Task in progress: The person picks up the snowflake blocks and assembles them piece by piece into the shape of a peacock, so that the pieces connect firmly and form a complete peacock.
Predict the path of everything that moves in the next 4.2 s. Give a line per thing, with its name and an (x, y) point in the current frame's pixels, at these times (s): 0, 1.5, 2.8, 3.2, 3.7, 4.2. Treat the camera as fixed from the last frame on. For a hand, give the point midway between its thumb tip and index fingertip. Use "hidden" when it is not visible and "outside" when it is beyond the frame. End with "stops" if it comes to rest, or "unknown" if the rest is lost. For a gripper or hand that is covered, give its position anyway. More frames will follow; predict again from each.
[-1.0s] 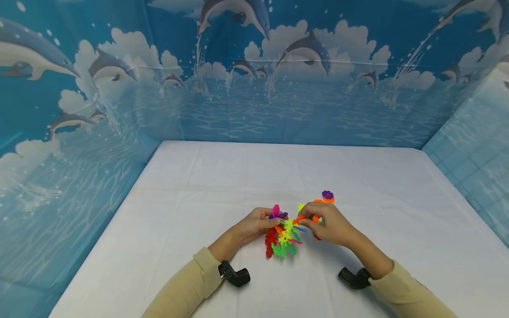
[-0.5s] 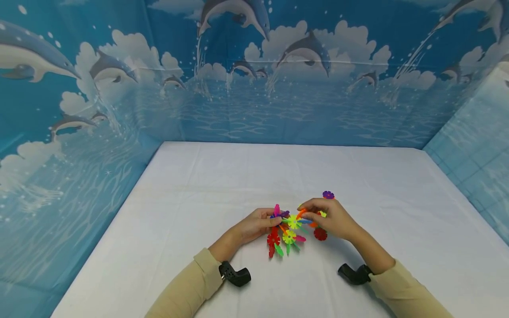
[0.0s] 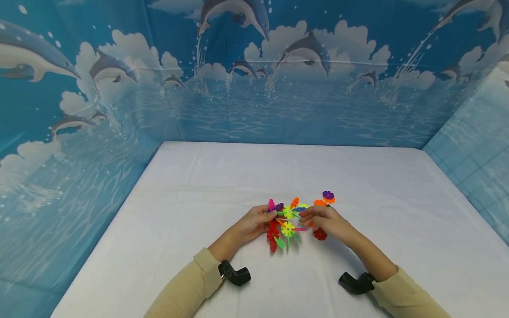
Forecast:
multicolored snowflake block assembly: (283, 223) (289, 211) (281, 199) (281, 197) (284, 206) (286, 217)
purple snowflake block: hidden (344, 228) (344, 228) (343, 226) (317, 191) (287, 192)
orange snowflake block: (295, 202) (293, 192) (279, 177) (276, 176) (286, 182) (296, 194)
left hand: (288, 213) (283, 212) (277, 203) (277, 203) (280, 207) (283, 212)
right hand: (312, 216) (299, 206) (345, 219) (350, 226) (327, 188) (296, 188)

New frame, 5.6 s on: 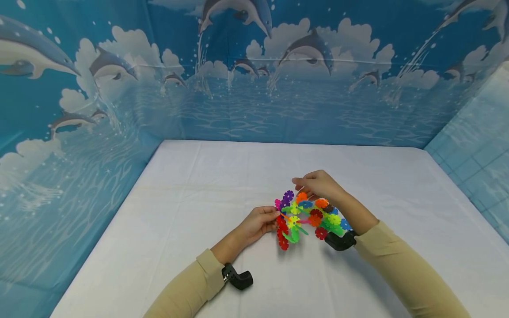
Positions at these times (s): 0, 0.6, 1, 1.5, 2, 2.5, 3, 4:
purple snowflake block: hidden (328, 194) (320, 190) (302, 188) (296, 194) (296, 192) (299, 193) (303, 198)
orange snowflake block: (321, 203) (321, 203) (321, 203) (321, 203) (321, 203) (321, 203) (320, 202) (296, 191)
orange snowflake block: (301, 198) (301, 197) (303, 199) (303, 200) (304, 202) (304, 200) (304, 202) (307, 209)
right hand: (303, 186) (337, 194) (330, 187) (312, 185) (305, 192) (306, 189) (325, 201) (305, 189)

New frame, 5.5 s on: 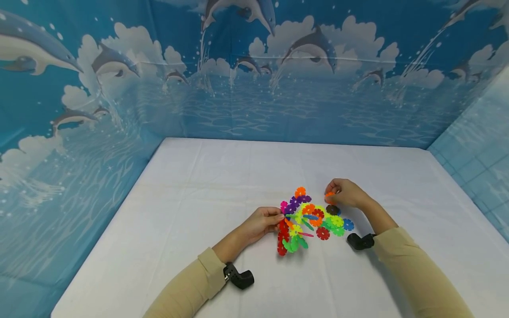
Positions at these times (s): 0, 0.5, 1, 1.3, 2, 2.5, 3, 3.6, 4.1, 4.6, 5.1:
orange snowflake block: (330, 194) (308, 188) (303, 192) (304, 193) (304, 192) (306, 196) (305, 197) (308, 200) (308, 197) (307, 198) (304, 201)
right hand: (333, 196) (314, 185) (305, 188) (306, 187) (305, 187) (306, 190) (308, 192) (310, 196) (304, 196) (302, 201) (300, 202)

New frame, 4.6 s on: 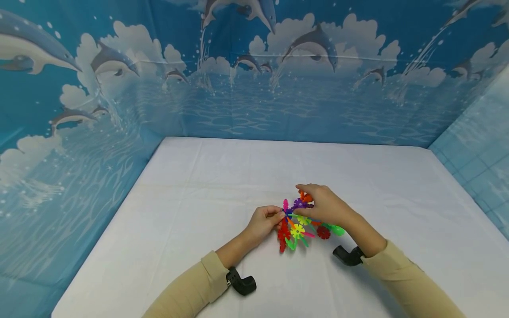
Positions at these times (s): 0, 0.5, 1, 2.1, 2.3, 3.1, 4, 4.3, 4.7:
multicolored snowflake block assembly: (296, 223) (296, 223) (297, 225) (291, 227) (287, 228) (283, 237) (283, 222) (277, 210) (275, 206)
purple snowflake block: (299, 203) (298, 203) (301, 207) (300, 211) (298, 214) (292, 221) (284, 203) (272, 191) (267, 189)
purple snowflake block: hidden hidden hidden hidden (308, 221) (301, 227) (292, 202) (280, 187) (274, 183)
orange snowflake block: (302, 193) (302, 195) (302, 196) (307, 203) (305, 207) (298, 214) (284, 194) (268, 183) (260, 183)
orange snowflake block: (308, 198) (305, 200) (312, 204) (313, 209) (311, 213) (304, 219) (292, 195) (275, 182) (266, 180)
orange snowflake block: hidden hidden (316, 218) (309, 222) (304, 228) (301, 234) (296, 207) (284, 190) (278, 187)
left hand: (293, 214) (293, 213) (294, 216) (293, 216) (292, 215) (298, 226) (291, 209) (281, 195) (275, 194)
right hand: (302, 200) (300, 202) (307, 190) (314, 200) (313, 203) (307, 212) (310, 199) (299, 206) (284, 209)

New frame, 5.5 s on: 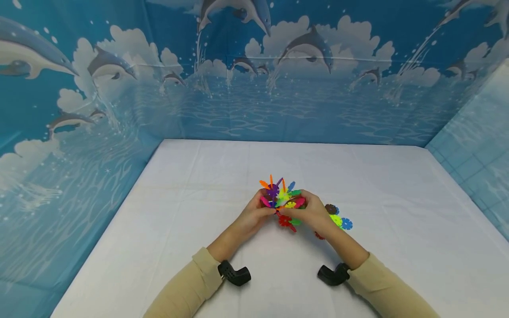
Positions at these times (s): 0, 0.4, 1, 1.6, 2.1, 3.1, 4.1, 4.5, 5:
multicolored snowflake block assembly: (282, 202) (285, 205) (273, 186) (271, 183) (274, 182) (273, 187) (293, 217) (294, 219) (299, 225)
purple snowflake block: (273, 191) (273, 195) (256, 185) (254, 185) (258, 183) (257, 177) (291, 192) (292, 197) (297, 207)
purple snowflake block: (280, 182) (278, 185) (253, 175) (249, 175) (254, 174) (255, 171) (296, 188) (298, 191) (307, 202)
orange snowflake block: (264, 185) (263, 190) (247, 187) (244, 189) (248, 188) (249, 182) (284, 186) (284, 189) (293, 195)
orange snowflake block: (271, 180) (269, 185) (247, 180) (244, 182) (248, 180) (249, 175) (290, 184) (291, 185) (301, 195)
brown snowflake block: (331, 208) (331, 208) (331, 208) (331, 208) (331, 208) (330, 213) (281, 193) (280, 195) (284, 202)
orange snowflake block: (284, 185) (286, 188) (264, 171) (260, 170) (265, 168) (261, 171) (299, 196) (300, 200) (309, 209)
left hand: (284, 201) (285, 206) (275, 194) (274, 191) (280, 196) (277, 198) (294, 212) (295, 215) (297, 222)
right hand: (292, 203) (296, 203) (299, 197) (282, 198) (284, 197) (337, 211) (294, 190) (290, 194) (289, 199)

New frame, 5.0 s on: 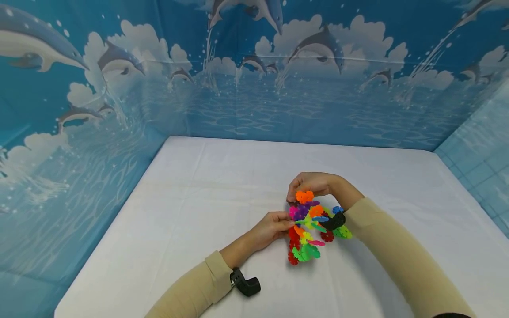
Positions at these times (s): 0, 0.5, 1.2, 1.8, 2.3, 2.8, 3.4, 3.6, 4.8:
purple snowflake block: (304, 208) (307, 213) (308, 211) (308, 209) (305, 206) (311, 213) stops
purple snowflake block: (314, 204) hidden hidden (319, 207) (316, 203) (321, 213) stops
orange snowflake block: (301, 196) (305, 199) (307, 200) (305, 198) (301, 197) (309, 202) stops
orange snowflake block: (309, 196) (313, 201) (315, 201) (314, 199) (310, 197) (318, 204) stops
blue snowflake block: (337, 209) (337, 209) (337, 209) (337, 209) (340, 207) (311, 190) (300, 197) stops
orange snowflake block: (317, 211) (321, 216) (322, 216) (322, 214) (323, 217) (324, 220) stops
right hand: (297, 200) (298, 202) (296, 204) (326, 199) (345, 210) (317, 192) (307, 197) (307, 199) (340, 208)

